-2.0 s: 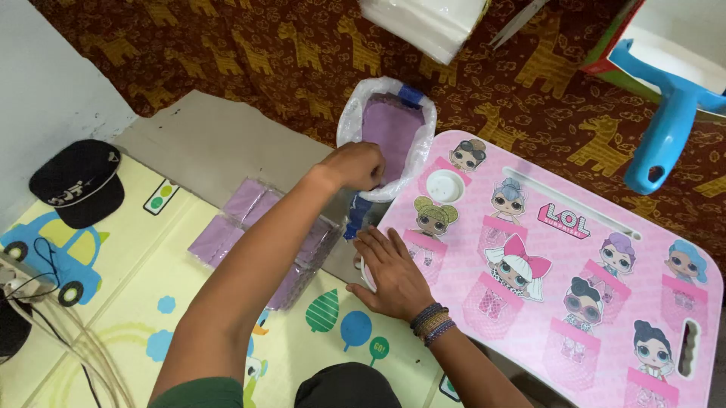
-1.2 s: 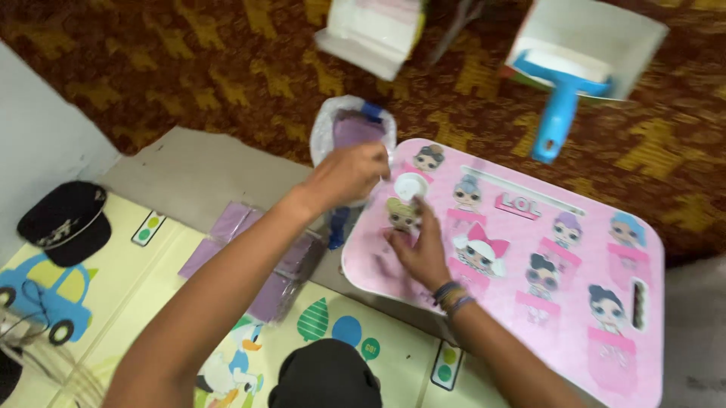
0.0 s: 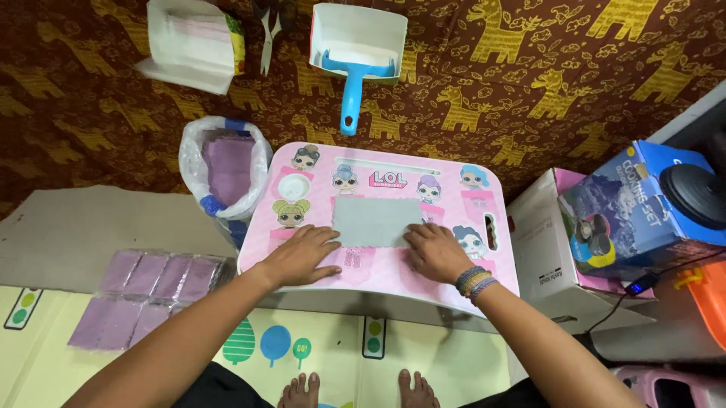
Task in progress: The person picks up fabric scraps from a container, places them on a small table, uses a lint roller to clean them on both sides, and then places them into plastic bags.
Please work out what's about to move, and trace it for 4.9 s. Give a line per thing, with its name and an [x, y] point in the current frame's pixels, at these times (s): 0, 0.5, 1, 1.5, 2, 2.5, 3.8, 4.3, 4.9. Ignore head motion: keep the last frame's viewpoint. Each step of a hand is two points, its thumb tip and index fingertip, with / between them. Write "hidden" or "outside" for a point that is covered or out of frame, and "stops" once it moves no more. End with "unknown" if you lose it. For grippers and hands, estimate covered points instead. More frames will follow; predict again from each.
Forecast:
blue lint roller: [355, 75] [355, 75] [356, 70] [401, 116] [426, 239] [406, 189] [374, 197] [384, 238] [355, 198]
left hand: [337, 273]/[338, 245] [344, 290]/[350, 247] [345, 292]/[351, 246] [343, 290]/[350, 247] [340, 290]/[349, 250] [340, 290]/[349, 252] [339, 292]/[347, 256] [337, 275]/[339, 251] [320, 254]/[317, 234]
right hand: [408, 254]/[408, 235] [409, 227]/[412, 212] [364, 75]/[345, 95] [416, 155]/[422, 118] [433, 256]/[436, 241] [413, 202]/[418, 189] [380, 214]/[384, 198] [391, 254]/[397, 242] [361, 207]/[366, 198]

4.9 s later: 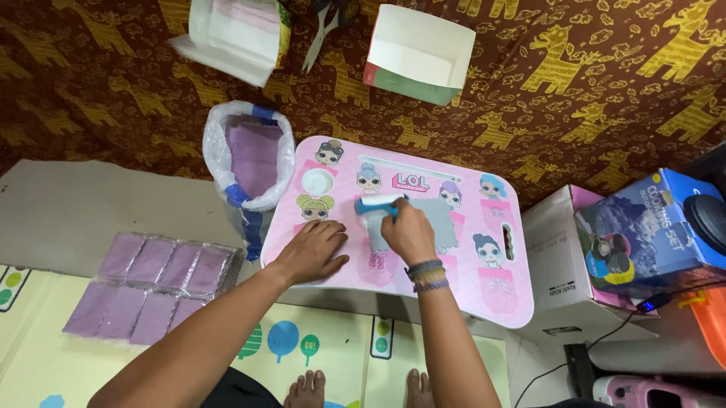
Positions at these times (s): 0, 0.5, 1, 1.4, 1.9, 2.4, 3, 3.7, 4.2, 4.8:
blue lint roller: [387, 207] [387, 229] [385, 239] [373, 204] [387, 257] [420, 242] [414, 227] [429, 227] [428, 227] [444, 240]
left hand: [346, 261]/[344, 240] [345, 259]/[344, 237] [331, 237]/[330, 212] [328, 241]/[328, 214] [328, 243]/[335, 221] [364, 292]/[373, 260] [355, 297]/[371, 261] stops
right hand: [391, 217]/[395, 207] [389, 248]/[394, 233] [392, 249]/[394, 238] [379, 217]/[380, 205] [391, 273]/[397, 258] [426, 253]/[431, 240] [417, 247]/[423, 230] [435, 239]/[439, 226] [432, 246]/[438, 229] [453, 248]/[456, 237]

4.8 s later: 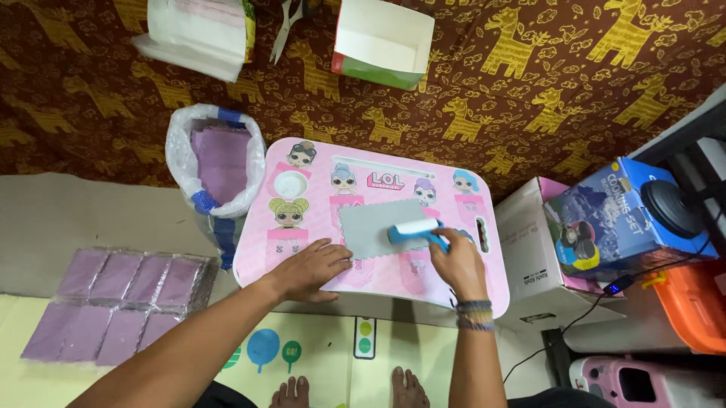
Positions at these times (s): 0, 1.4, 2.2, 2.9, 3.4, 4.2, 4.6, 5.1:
purple and grey fabric piece: [383, 228] [383, 228] [383, 228] [383, 228] [383, 228] [383, 228] [384, 229] [377, 263]
blue lint roller: [423, 235] [419, 203] [441, 259] [457, 233] [424, 40] [399, 77] stops
left hand: [333, 299]/[350, 265] [333, 299]/[350, 265] [338, 297]/[349, 255] [343, 282]/[345, 243] [345, 276]/[345, 241] [344, 269]/[346, 239] [339, 250]/[341, 227] [353, 286]/[356, 265]
right hand: [432, 242]/[435, 231] [426, 218]/[430, 202] [451, 273]/[456, 257] [474, 231]/[455, 237] [408, 91]/[401, 70] [402, 128]/[389, 137] [344, 278]/[374, 232] [405, 305]/[379, 277]

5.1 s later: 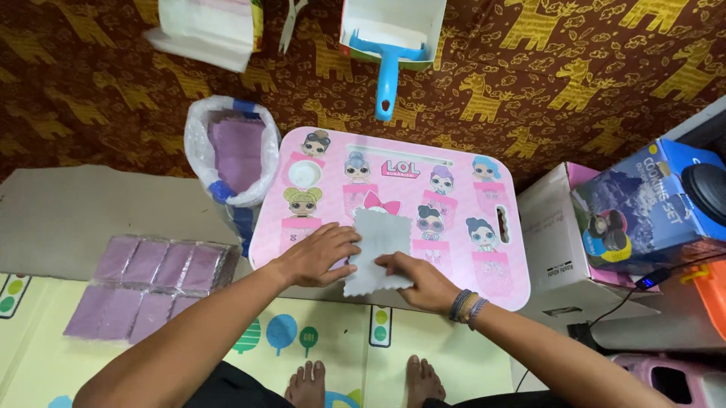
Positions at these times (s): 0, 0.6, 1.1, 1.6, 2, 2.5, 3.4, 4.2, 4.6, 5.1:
purple and grey fabric piece: [379, 249] [381, 236] [381, 240] [380, 240] [381, 239] [381, 239] [377, 230] stops
blue lint roller: [390, 57] [390, 57] [390, 57] [390, 57] [390, 57] [390, 57] [390, 57] [390, 57] [400, 23] [400, 231]
left hand: [352, 272]/[357, 251] [362, 247]/[345, 254] [359, 252]/[343, 260] [358, 251]/[342, 259] [358, 252]/[340, 260] [358, 252]/[340, 260] [371, 270]/[360, 251] [353, 282]/[364, 243] [349, 288]/[365, 247] [344, 288]/[360, 246]
right hand: [406, 292]/[380, 263] [397, 238]/[401, 233] [403, 247]/[409, 227] [402, 247]/[410, 227] [403, 247]/[411, 228] [403, 248]/[413, 224] [377, 236]/[384, 207] [413, 95]/[383, 112] [400, 62]/[389, 66] [403, 258]/[394, 250]

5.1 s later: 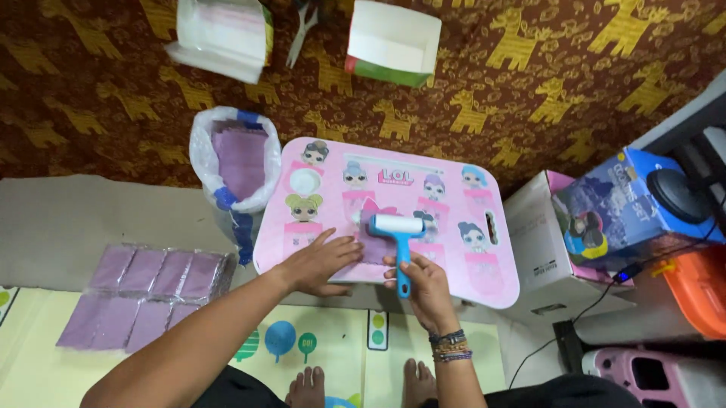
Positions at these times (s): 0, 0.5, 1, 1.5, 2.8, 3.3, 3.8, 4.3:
blue lint roller: [400, 238] [397, 232] [416, 269] [415, 231] [391, 242] [419, 245] [384, 239] [416, 230]
left hand: [347, 295]/[361, 254] [346, 294]/[360, 255] [343, 292]/[354, 256] [337, 285]/[342, 241] [337, 284]/[343, 240] [337, 283]/[342, 239] [337, 285]/[341, 240] [338, 290]/[351, 251]
right hand: [404, 263]/[395, 257] [401, 256]/[393, 252] [437, 298]/[427, 293] [436, 231]/[435, 241] [415, 246]/[406, 251] [443, 247]/[431, 246] [407, 243]/[399, 252] [441, 234]/[431, 238]

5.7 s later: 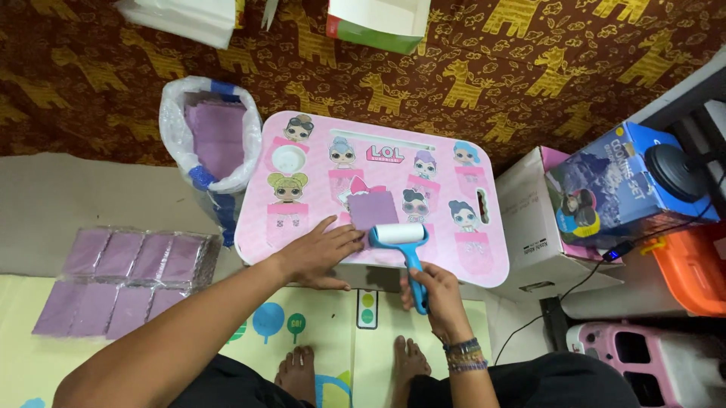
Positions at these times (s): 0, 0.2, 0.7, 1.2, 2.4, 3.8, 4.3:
blue lint roller: [406, 247] [407, 244] [394, 200] [411, 252] [379, 217] [391, 208] [385, 195]
left hand: [348, 290]/[361, 242] [345, 290]/[360, 244] [343, 288]/[361, 247] [342, 288]/[361, 247] [344, 277]/[353, 255] [330, 283]/[354, 247] [331, 276]/[358, 237]
right hand: [414, 270]/[407, 271] [417, 266]/[410, 267] [403, 217]/[398, 220] [421, 275]/[415, 277] [387, 237]/[382, 240] [400, 226]/[395, 230] [386, 207]/[380, 213]

